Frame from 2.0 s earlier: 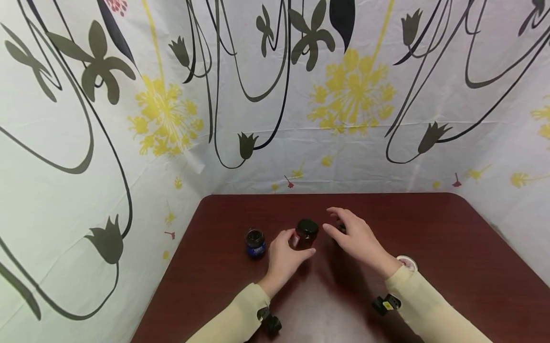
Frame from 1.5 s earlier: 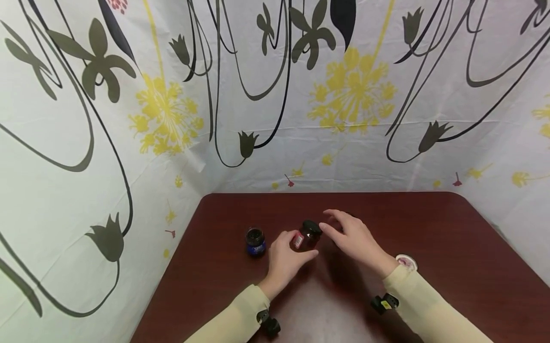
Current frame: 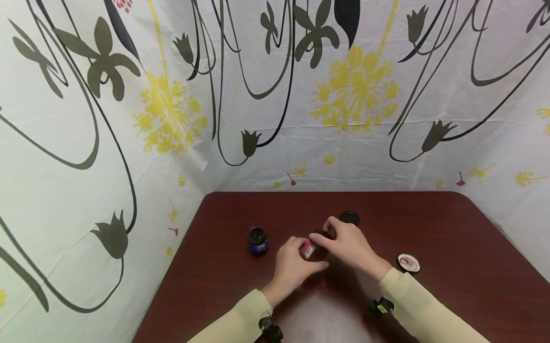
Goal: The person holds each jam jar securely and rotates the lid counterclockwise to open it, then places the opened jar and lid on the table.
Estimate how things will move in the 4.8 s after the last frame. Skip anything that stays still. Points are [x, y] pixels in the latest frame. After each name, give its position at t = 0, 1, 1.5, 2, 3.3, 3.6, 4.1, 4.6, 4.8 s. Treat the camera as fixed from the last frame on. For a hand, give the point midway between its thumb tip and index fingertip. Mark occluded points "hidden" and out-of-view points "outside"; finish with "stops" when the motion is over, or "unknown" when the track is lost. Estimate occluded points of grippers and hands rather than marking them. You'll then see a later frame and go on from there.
jam jar with pink label: [313, 251] [316, 254] [317, 254] [317, 256] [312, 259] stops
black jar lid with white inside: [321, 237] [325, 241] [326, 240] [325, 242] [322, 245] stops
left hand: [325, 255] [332, 260] [331, 261] [329, 263] stops
right hand: [324, 236] [328, 239] [328, 240] [327, 241] [323, 242] [324, 244] stops

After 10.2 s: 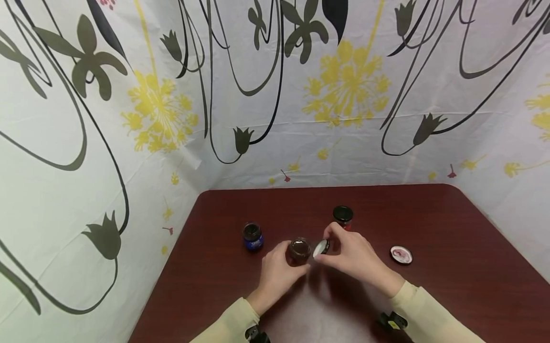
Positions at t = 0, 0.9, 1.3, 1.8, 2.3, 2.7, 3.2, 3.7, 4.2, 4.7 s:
jam jar with pink label: [298, 252] [294, 250] [290, 249] [284, 246] [279, 243] stops
black jar lid with white inside: [321, 249] [336, 253] [349, 255] [364, 256] [382, 257] [400, 249] [420, 248] [429, 251] [432, 254] [432, 255]
left hand: [308, 256] [304, 253] [301, 252] [296, 250] [291, 248] stops
right hand: [325, 250] [343, 258] [358, 262] [375, 265] [393, 264] [407, 255] [419, 245] [430, 247] [432, 251] [434, 253]

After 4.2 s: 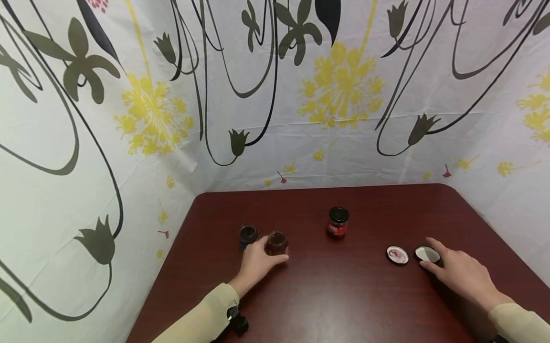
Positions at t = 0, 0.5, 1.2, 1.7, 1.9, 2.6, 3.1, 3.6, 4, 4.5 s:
left hand: [288, 249] [288, 249] [284, 242] [283, 231] [283, 229] [291, 220] [299, 218] [312, 222] [319, 225] [326, 226]
right hand: [427, 251] [429, 253] [429, 255] [425, 250] [422, 242] [406, 224] [396, 220] [391, 216] [385, 214] [380, 211]

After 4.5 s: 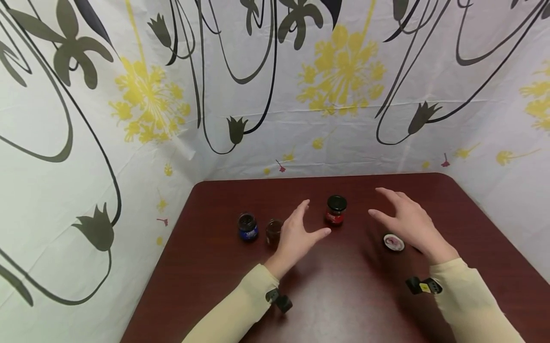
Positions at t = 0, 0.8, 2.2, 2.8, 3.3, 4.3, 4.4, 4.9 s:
left hand: [324, 214] [329, 211] [339, 209] [342, 210] [344, 211] [342, 210] stops
right hand: [379, 200] [367, 197] [356, 193] [354, 194] [355, 193] [357, 194] [356, 194] [351, 193]

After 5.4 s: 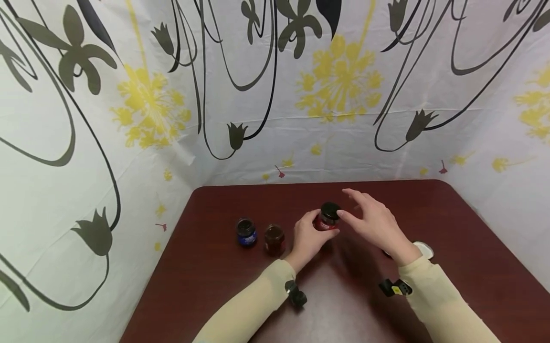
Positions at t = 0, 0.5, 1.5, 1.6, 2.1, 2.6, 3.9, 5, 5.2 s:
red-labeled jam jar with black lid: [327, 216] [325, 223] [325, 230] [324, 231] [327, 235] [329, 238] stops
left hand: [337, 220] [336, 227] [333, 235] [333, 236] [338, 240] [343, 243] stops
right hand: [346, 202] [341, 208] [332, 220] [332, 221] [334, 223] [336, 228] stops

